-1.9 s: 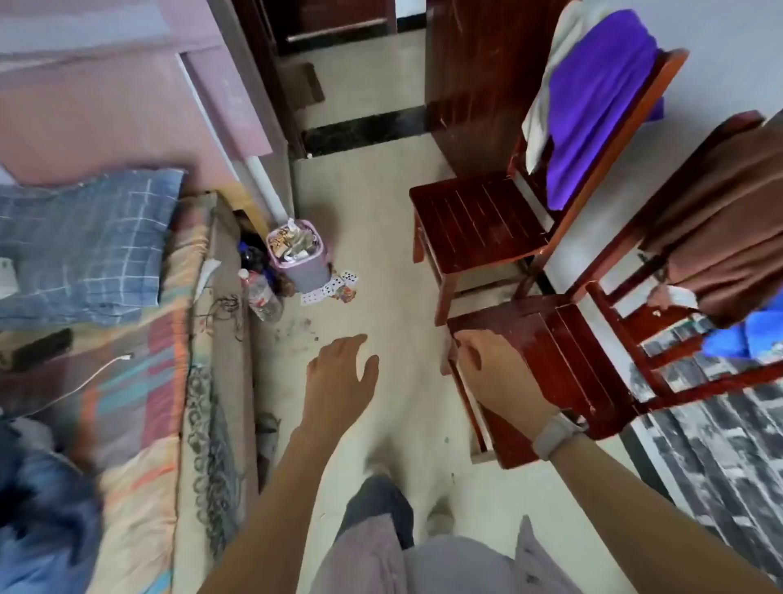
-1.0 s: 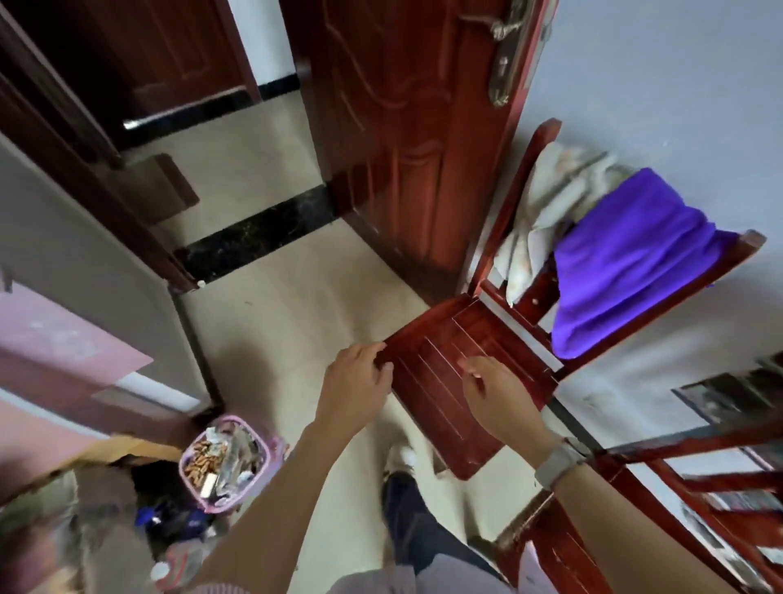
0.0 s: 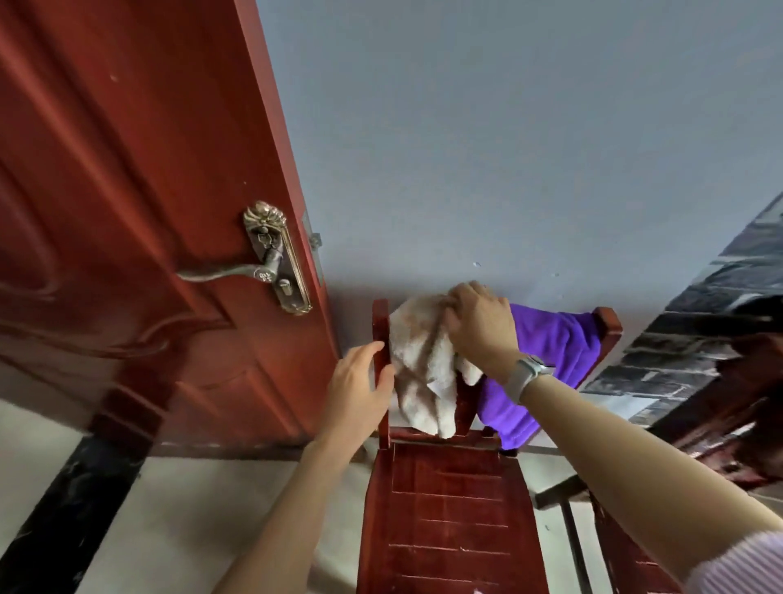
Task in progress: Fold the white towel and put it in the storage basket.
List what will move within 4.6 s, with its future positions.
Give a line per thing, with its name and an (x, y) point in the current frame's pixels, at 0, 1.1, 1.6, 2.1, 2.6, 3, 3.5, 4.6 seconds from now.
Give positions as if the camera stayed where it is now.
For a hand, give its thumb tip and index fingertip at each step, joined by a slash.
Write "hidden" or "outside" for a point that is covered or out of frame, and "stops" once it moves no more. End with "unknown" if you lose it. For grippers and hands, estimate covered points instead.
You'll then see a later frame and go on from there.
white towel with orange pattern: (428, 355) (510, 530) (541, 538) (549, 575) (547, 565) (531, 548) (537, 549) (526, 542)
left hand: (390, 364)/(382, 340) (531, 491)/(534, 488) (529, 520)/(527, 484) (553, 555)/(518, 509) (490, 503)/(482, 503) (548, 543)/(570, 524) (561, 530)/(575, 536) (435, 477)/(441, 448)
right hand: (451, 306)/(452, 301) (551, 551)/(547, 562) (669, 534)/(656, 527) (681, 543)/(663, 533) (727, 585)/(683, 543) (574, 567)/(572, 507) (581, 545)/(584, 521) (708, 568)/(694, 536)

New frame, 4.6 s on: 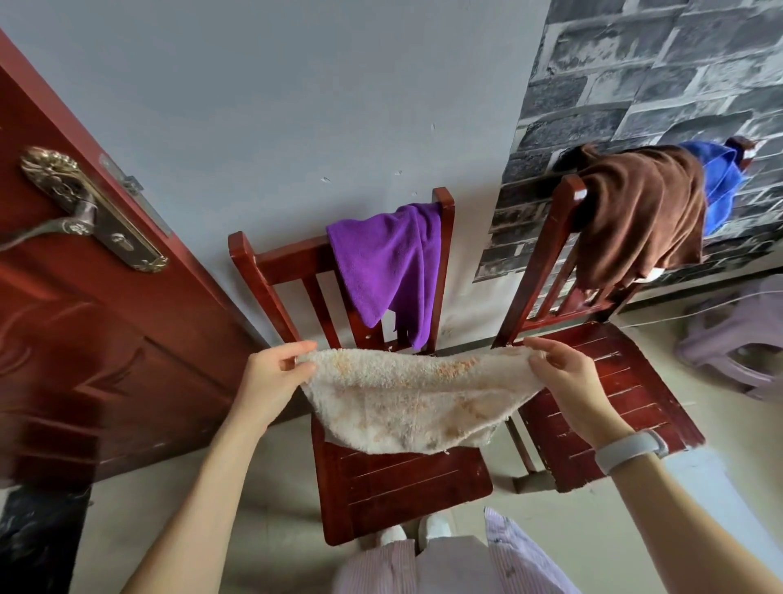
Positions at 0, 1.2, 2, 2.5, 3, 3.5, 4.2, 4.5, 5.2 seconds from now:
white towel with orange pattern: (416, 397) (380, 396) (387, 445) (390, 445) (385, 441) (392, 455) (390, 458) (391, 448) (403, 397)
left hand: (314, 366)/(316, 343) (302, 435)/(310, 429) (335, 428)/(335, 418) (335, 394)/(334, 391) (336, 467)/(339, 466) (335, 417)/(335, 418) (334, 419)/(332, 416) (327, 416)/(330, 414) (316, 391)/(320, 386)
right hand: (527, 357)/(519, 340) (468, 410)/(460, 405) (439, 416)/(433, 418) (416, 379)/(420, 370) (431, 452)/(424, 449) (433, 396)/(436, 395) (440, 402)/(443, 403) (457, 401)/(459, 398) (485, 360)/(480, 353)

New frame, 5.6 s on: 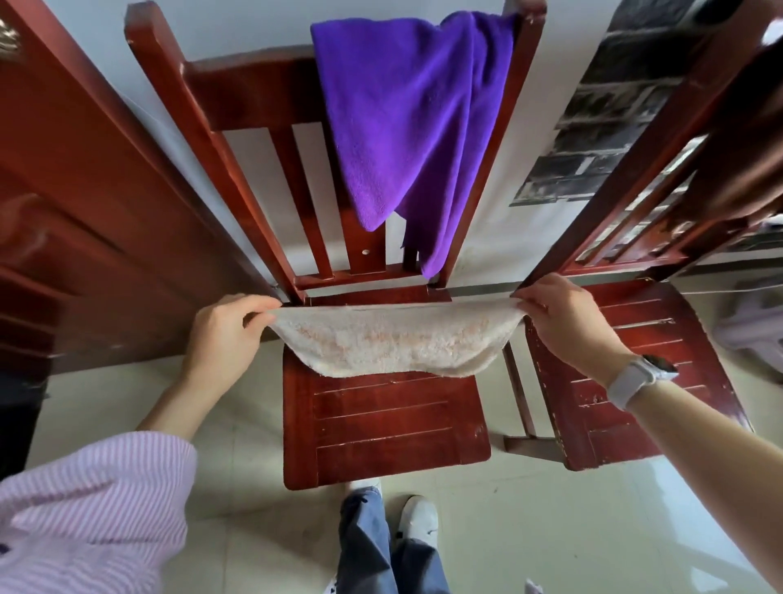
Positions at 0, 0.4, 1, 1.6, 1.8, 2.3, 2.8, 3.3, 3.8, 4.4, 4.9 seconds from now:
white towel with orange pattern: (394, 338) (385, 318) (365, 285) (384, 410) (385, 403) (382, 388) (384, 385) stops
left hand: (266, 309)/(273, 298) (250, 297)/(268, 289) (224, 271)/(243, 262) (286, 484)/(297, 486) (292, 455)/(302, 453) (295, 359)/(305, 357) (305, 352)/(304, 348) (306, 346)/(298, 339) (311, 379)/(306, 383) (360, 396)/(359, 369) (376, 398)/(364, 364)
right hand: (522, 293)/(514, 287) (515, 271)/(511, 270) (494, 256)/(491, 253) (481, 479)/(477, 478) (474, 452)/(470, 449) (453, 356)/(455, 354) (452, 338)/(457, 338) (455, 338)/(463, 329) (346, 376)/(345, 355) (377, 389)/(376, 367) (441, 371)/(443, 360)

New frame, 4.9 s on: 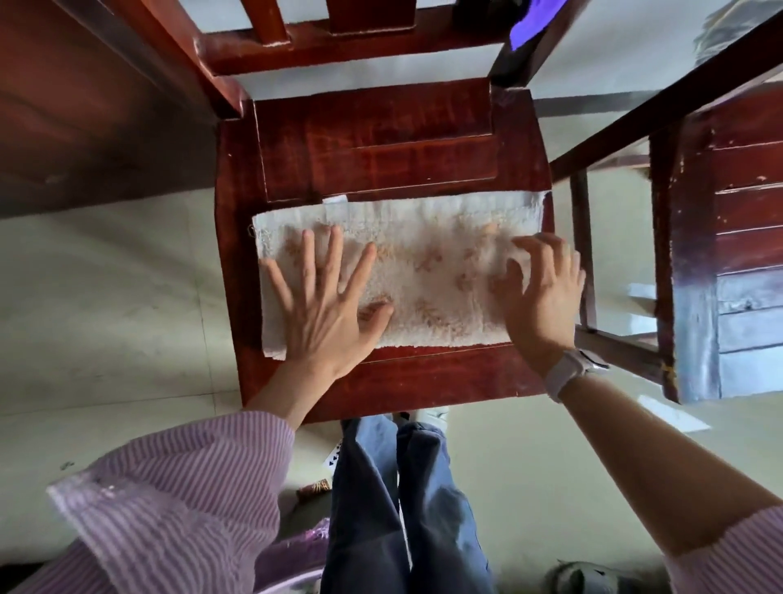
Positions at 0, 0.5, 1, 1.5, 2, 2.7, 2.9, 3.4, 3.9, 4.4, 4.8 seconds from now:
white towel with orange pattern: (404, 272) (402, 272) (356, 265) (334, 288) (324, 284) (313, 282) (312, 278) (330, 278) (346, 283) (407, 264) (418, 265)
left hand: (391, 302)/(368, 241) (416, 299)/(399, 243) (325, 276)/(307, 259) (328, 308)/(299, 283) (281, 313)/(272, 309) (264, 318)/(252, 325) (255, 318)/(250, 321) (296, 303)/(275, 260) (300, 225)/(295, 214) (353, 229)/(332, 223) (355, 230)/(354, 231)
right hand: (512, 259)/(515, 238) (529, 260)/(536, 258) (409, 241)/(385, 235) (276, 215)/(285, 204) (262, 206)/(260, 207) (263, 198)/(275, 178) (300, 274)/(286, 240) (353, 302)/(364, 246) (385, 304)/(407, 302) (466, 252)/(467, 274) (478, 255)/(497, 244)

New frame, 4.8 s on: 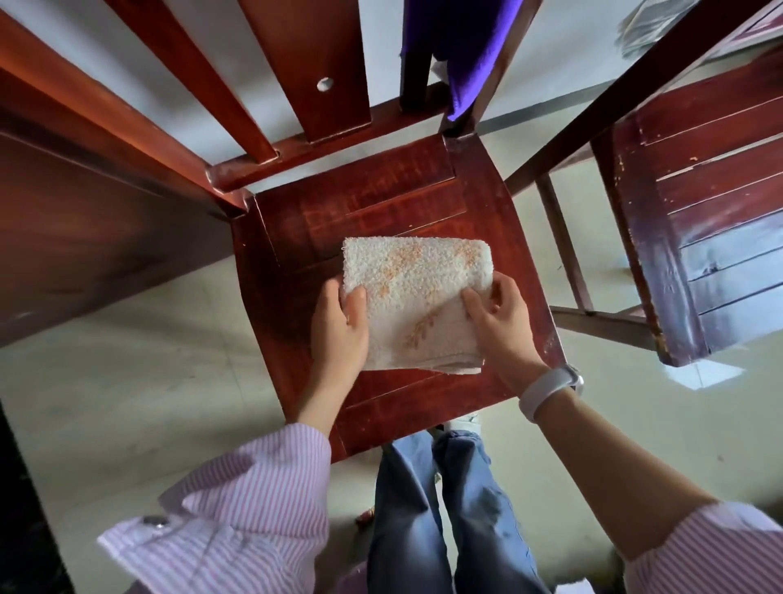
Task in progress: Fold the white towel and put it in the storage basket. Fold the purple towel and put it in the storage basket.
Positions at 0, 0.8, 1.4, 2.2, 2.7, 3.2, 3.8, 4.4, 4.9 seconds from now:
white towel with orange pattern: (416, 304) outside hidden hidden outside outside outside outside hidden
left hand: (359, 288)/(358, 288) outside unknown
right hand: (464, 285)/(478, 270) outside unknown

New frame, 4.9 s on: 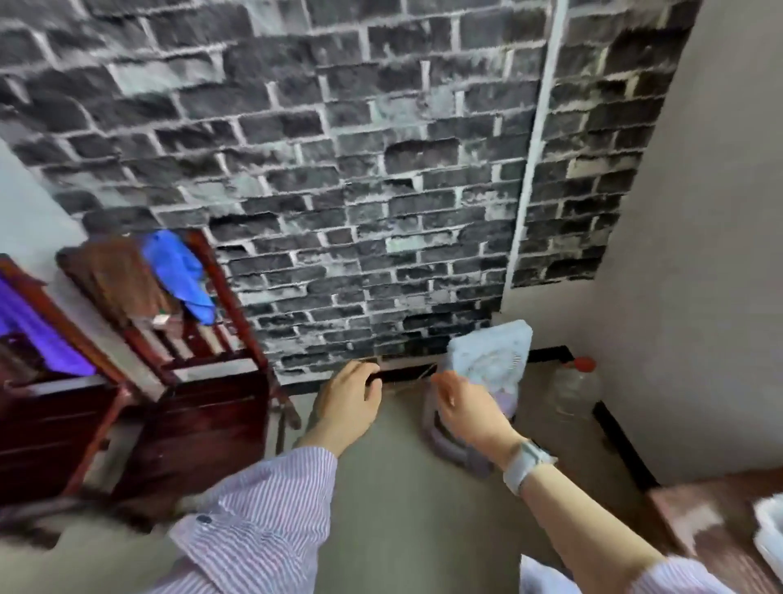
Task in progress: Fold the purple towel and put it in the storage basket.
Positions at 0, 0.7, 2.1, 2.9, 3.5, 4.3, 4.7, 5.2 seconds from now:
purple towel: (37, 331) (37, 331) (59, 322) (76, 363) (81, 380) (65, 377) (61, 378) (53, 334)
left hand: (383, 374)/(385, 361) outside outside outside outside outside outside outside
right hand: (444, 390)/(433, 392) outside outside outside outside outside outside outside

